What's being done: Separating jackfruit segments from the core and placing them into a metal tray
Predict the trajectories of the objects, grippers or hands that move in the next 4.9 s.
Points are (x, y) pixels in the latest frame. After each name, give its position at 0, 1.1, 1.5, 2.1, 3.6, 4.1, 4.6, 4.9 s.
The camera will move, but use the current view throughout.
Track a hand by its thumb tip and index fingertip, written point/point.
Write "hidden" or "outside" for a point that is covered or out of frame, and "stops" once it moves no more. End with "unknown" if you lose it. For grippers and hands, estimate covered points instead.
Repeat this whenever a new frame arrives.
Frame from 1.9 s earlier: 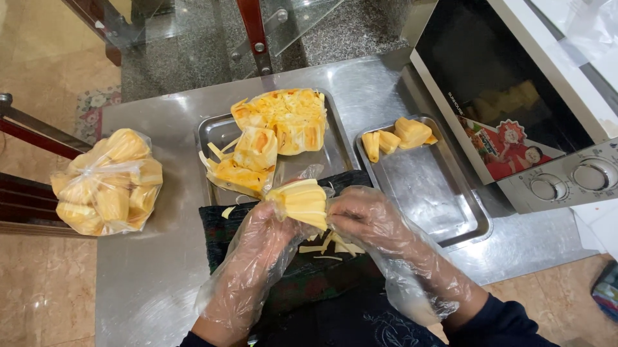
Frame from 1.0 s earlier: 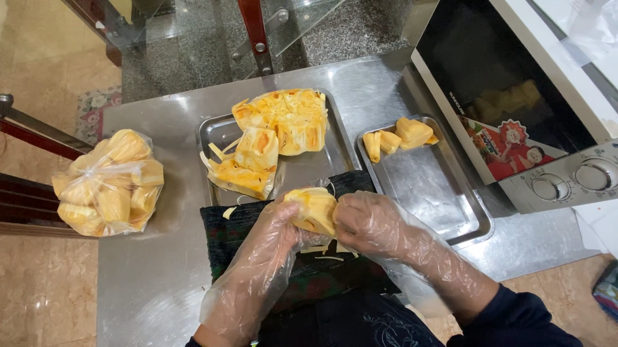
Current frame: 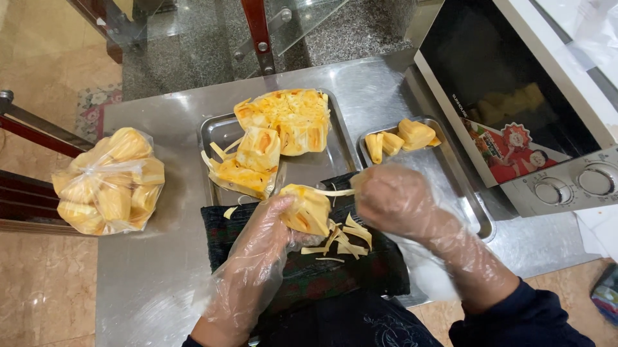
yellow jackfruit segment: (305, 208) (296, 195) (308, 196) (358, 185) (292, 183) (293, 177) (295, 182) (298, 183)
left hand: (294, 194)/(306, 191) (268, 187)/(292, 180) (260, 182)/(300, 179) (306, 201)/(309, 168) (269, 167)/(282, 162) (295, 197)/(276, 159) (301, 200)/(291, 161) (298, 201)/(298, 170)
right hand: (362, 186)/(375, 201) (353, 221)/(350, 212) (339, 216)/(342, 183) (362, 207)/(353, 193) (318, 194)/(320, 171) (327, 175)/(326, 159) (310, 180)/(313, 179) (313, 181)/(317, 181)

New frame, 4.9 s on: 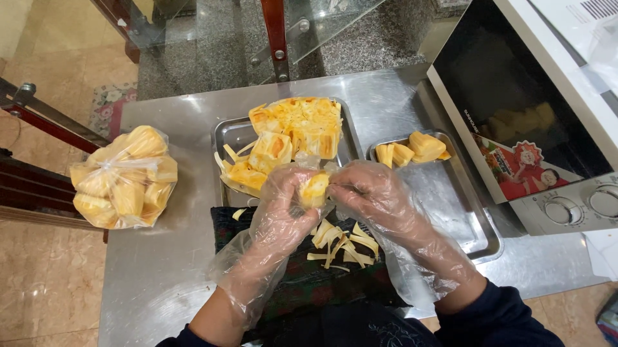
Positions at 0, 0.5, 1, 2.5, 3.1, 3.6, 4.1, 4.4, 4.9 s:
yellow jackfruit segment: (314, 188) (315, 192) (294, 190) (312, 230) (306, 240) (282, 245) (289, 240) (295, 230) (309, 226)
curved pale jackfruit fiber strip: hidden hidden hidden hidden (324, 224) (340, 236) (331, 249) (344, 294) (344, 294)
left hand: (312, 205)/(314, 175) (312, 206)/(314, 187) (301, 215)/(276, 180) (311, 233)/(296, 208) (309, 251)/(292, 223) (272, 249)/(273, 222) (271, 244)/(284, 214) (283, 232)/(282, 210) (296, 261)/(288, 206)
right hand: (329, 187)/(332, 187) (331, 193)/(332, 194) (356, 191)/(354, 188) (338, 233)/(340, 222) (335, 236)/(339, 234) (353, 261)/(360, 253) (346, 242)/(337, 227) (320, 266)/(324, 214) (325, 241)/(319, 195)

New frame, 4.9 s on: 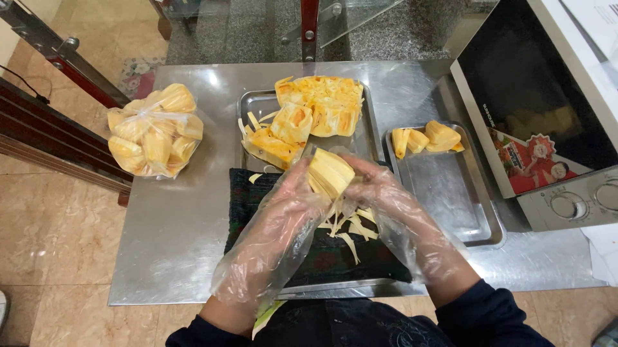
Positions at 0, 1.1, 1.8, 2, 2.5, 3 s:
yellow jackfruit segment: (329, 174) (312, 185) (312, 190) (313, 186) (321, 178) (324, 176)
left hand: (318, 195)/(313, 154) (322, 202)/(292, 153) (315, 196)/(292, 157) (318, 189)/(290, 153) (333, 180)/(297, 140) (335, 181)/(302, 140)
right hand: (342, 192)/(340, 153) (347, 189)/(344, 176) (351, 201)/(349, 193) (337, 201)/(339, 195) (344, 190)/(356, 200) (343, 197)/(340, 188)

